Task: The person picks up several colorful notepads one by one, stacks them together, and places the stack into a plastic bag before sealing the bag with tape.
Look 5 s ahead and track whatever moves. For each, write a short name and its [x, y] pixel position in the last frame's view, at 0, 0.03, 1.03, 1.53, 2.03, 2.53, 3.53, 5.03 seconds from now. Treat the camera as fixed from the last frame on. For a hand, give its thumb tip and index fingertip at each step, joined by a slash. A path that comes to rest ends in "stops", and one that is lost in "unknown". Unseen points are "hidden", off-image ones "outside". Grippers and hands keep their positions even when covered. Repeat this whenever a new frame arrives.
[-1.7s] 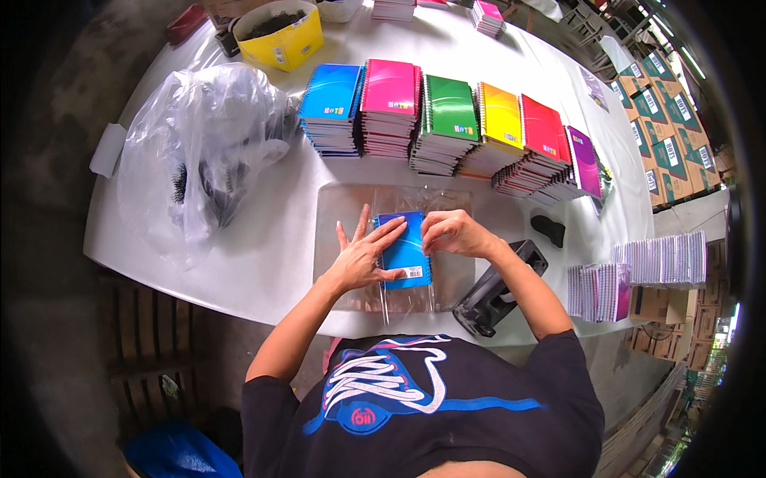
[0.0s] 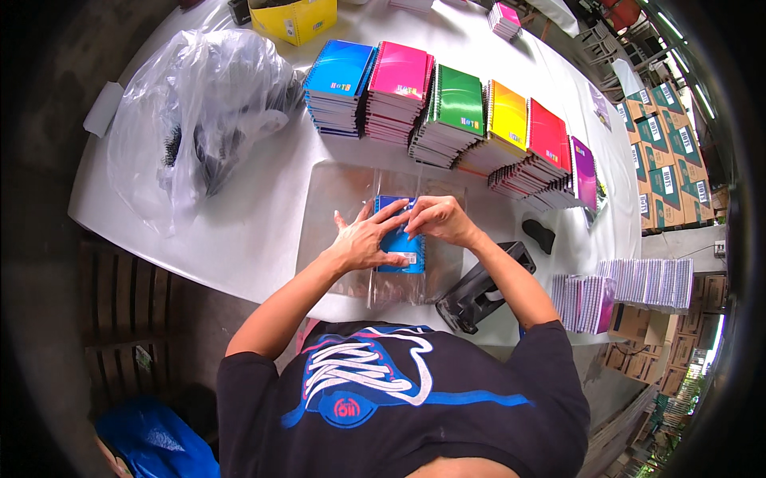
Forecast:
notepad bundle in clear plastic wrap: [400, 235] [400, 235] [406, 238] [404, 235] [407, 234] [409, 235] [367, 234] [365, 238]
left hand: [407, 268]/[409, 215] [409, 267]/[410, 215] [397, 239]/[401, 221] [400, 238]/[404, 213] [400, 238]/[406, 213] [400, 247]/[408, 201] [349, 272]/[330, 209] [353, 142]/[369, 128]
right hand: [415, 233]/[410, 228] [415, 232]/[410, 227] [405, 237]/[384, 184] [489, 310]/[475, 314] [456, 342]/[459, 345] [398, 227]/[434, 174] [364, 258]/[415, 204] [378, 256]/[368, 237]

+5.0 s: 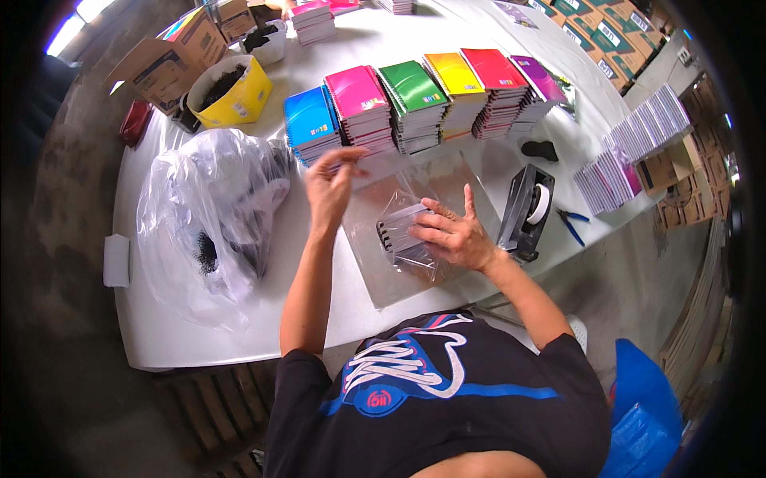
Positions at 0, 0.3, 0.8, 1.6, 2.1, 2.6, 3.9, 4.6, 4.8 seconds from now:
left hand: [357, 166]/[362, 148] [410, 265]/[410, 222] [403, 277]/[411, 223] [378, 284]/[418, 235] [414, 240]/[415, 233] [417, 234]/[398, 218] [403, 213]/[400, 203] [409, 246]/[418, 228] [411, 247]/[420, 229]
right hand: [428, 244]/[412, 233] [436, 253]/[417, 228] [536, 237]/[530, 240] [407, 224]/[396, 159] [437, 249]/[425, 223] [416, 221]/[410, 208] [415, 213]/[413, 204] [506, 225]/[508, 213] [532, 234]/[527, 242]

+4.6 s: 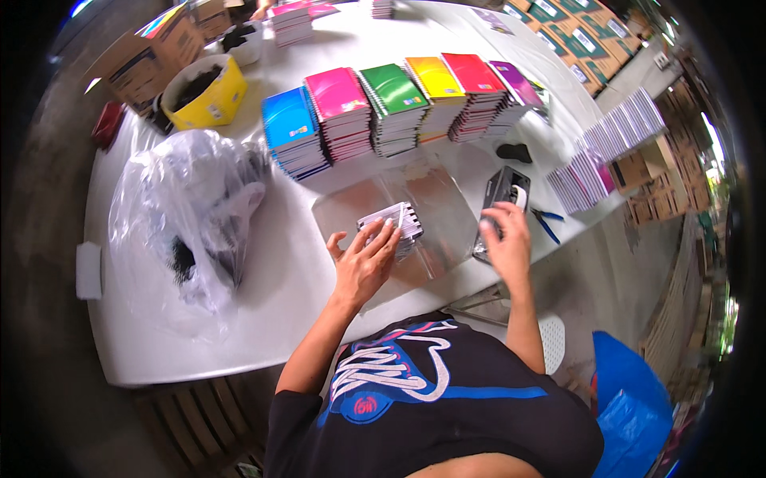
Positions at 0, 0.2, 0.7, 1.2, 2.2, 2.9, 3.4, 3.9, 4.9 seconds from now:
left hand: [389, 249]/[397, 231] [390, 249]/[400, 231] [396, 245]/[402, 235] [395, 247]/[384, 218] [395, 255]/[412, 238] [395, 247]/[391, 231] [397, 248]/[391, 219] [393, 264]/[396, 227] [394, 260]/[388, 227]
right hand: [484, 225]/[486, 213] [509, 233]/[503, 242] [499, 281]/[502, 280] [412, 220]/[396, 241] [416, 224]/[421, 248] [435, 197]/[421, 214] [401, 233]/[396, 253] [391, 250]/[405, 272] [420, 257]/[414, 222]

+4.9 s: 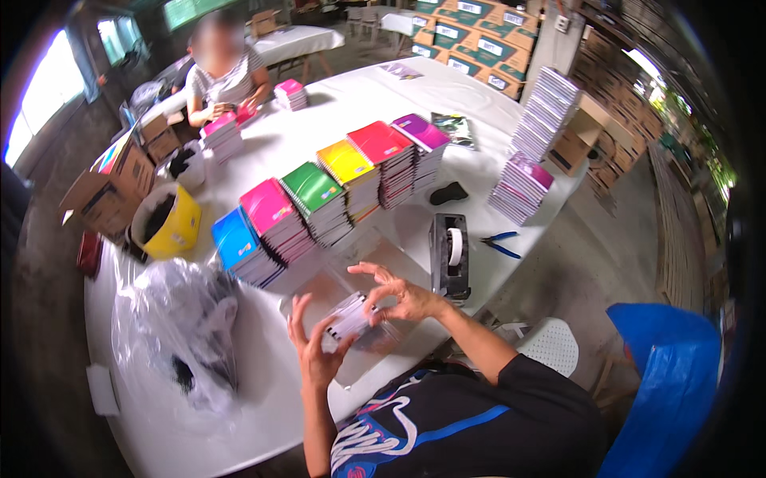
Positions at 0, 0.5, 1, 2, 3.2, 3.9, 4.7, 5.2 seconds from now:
left hand: [353, 337]/[334, 312] [365, 364]/[329, 337] [351, 358]/[346, 316] [347, 358]/[362, 310] [329, 364]/[364, 316] [359, 336]/[358, 316] [353, 318]/[345, 308] [350, 308]/[304, 273]
right hand: [373, 328]/[355, 301] [386, 343]/[367, 310] [388, 331]/[355, 328] [463, 269]/[472, 262] [355, 303]/[343, 256] [359, 316]/[355, 313] [353, 312]/[350, 271] [359, 301]/[348, 275]

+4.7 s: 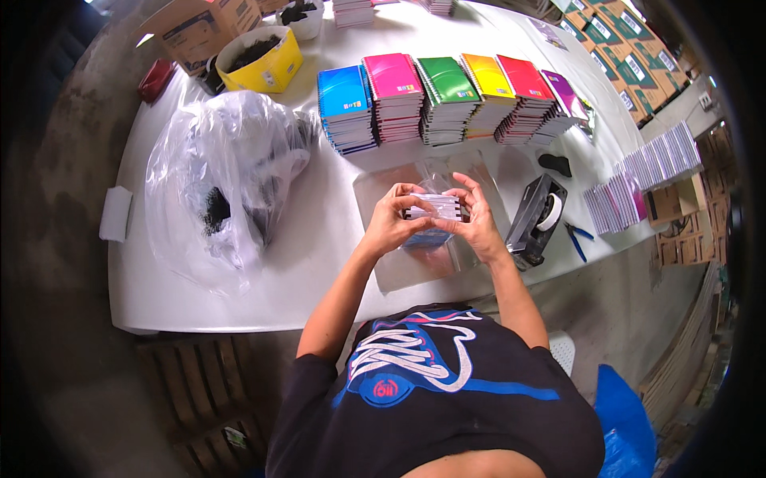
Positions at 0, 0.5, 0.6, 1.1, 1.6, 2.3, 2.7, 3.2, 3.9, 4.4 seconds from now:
notepad bundle in clear plastic wrap: [431, 215] [438, 223] [438, 224] [442, 224] [439, 224] [429, 220] [434, 221] [433, 222] [436, 228] [440, 235]
left hand: [434, 224]/[430, 211] [434, 214]/[404, 156] [435, 214]/[405, 157] [440, 214]/[431, 185] [428, 207]/[427, 197] [415, 234]/[431, 206] [410, 237]/[431, 229] [415, 238]/[428, 209] [414, 240]/[430, 217] [430, 249]/[454, 202]
right hand: [439, 219]/[453, 178] [448, 211]/[447, 181] [456, 212]/[448, 189] [471, 167]/[473, 141] [440, 211]/[444, 204] [440, 259]/[433, 253] [540, 238]/[531, 244] [519, 289]/[516, 294] [429, 233]/[414, 256] [445, 259]/[432, 269]

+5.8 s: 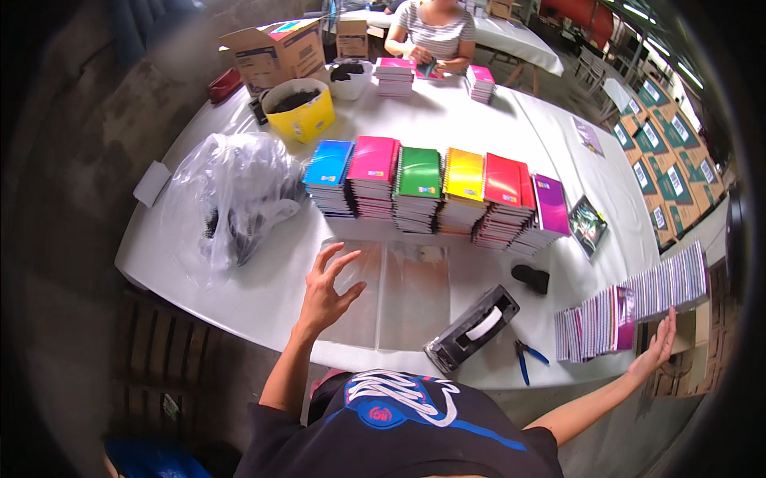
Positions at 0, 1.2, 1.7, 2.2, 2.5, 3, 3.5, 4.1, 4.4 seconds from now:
blue spiral notepad: [329, 163] [323, 159] [270, 195] [309, 225] [314, 226] [311, 227] [326, 230] [355, 234] [352, 237]
pink spiral notepad: [373, 159] [373, 159] [373, 159] [308, 220] [344, 242] [337, 256] [361, 229] [384, 221] [383, 223]
green spiral notepad: [419, 172] [419, 172] [419, 172] [419, 172] [425, 173] [330, 211] [337, 231] [362, 234] [363, 235]
green spiral notepad: hidden hidden hidden hidden hidden [394, 167] [389, 175] [356, 230] [365, 218]
yellow spiral notepad: [464, 174] [464, 174] [464, 174] [464, 174] [464, 174] [464, 174] [464, 174] [433, 182] [355, 240]
left hand: [364, 289]/[360, 255] [111, 286]/[107, 275] [270, 215]/[306, 197] [272, 225]/[333, 215] [312, 261]/[354, 241] [305, 239]/[346, 225] [321, 245]/[356, 227] [350, 240]/[378, 229] [342, 251]/[373, 230]
right hand: [662, 324]/[669, 311] [334, 187]/[329, 167] [326, 201]/[333, 165] [355, 207]/[334, 196] [433, 207]/[420, 179] [354, 248]/[340, 222] [408, 213]/[400, 196] [448, 218]/[444, 198] [414, 229]/[418, 203]

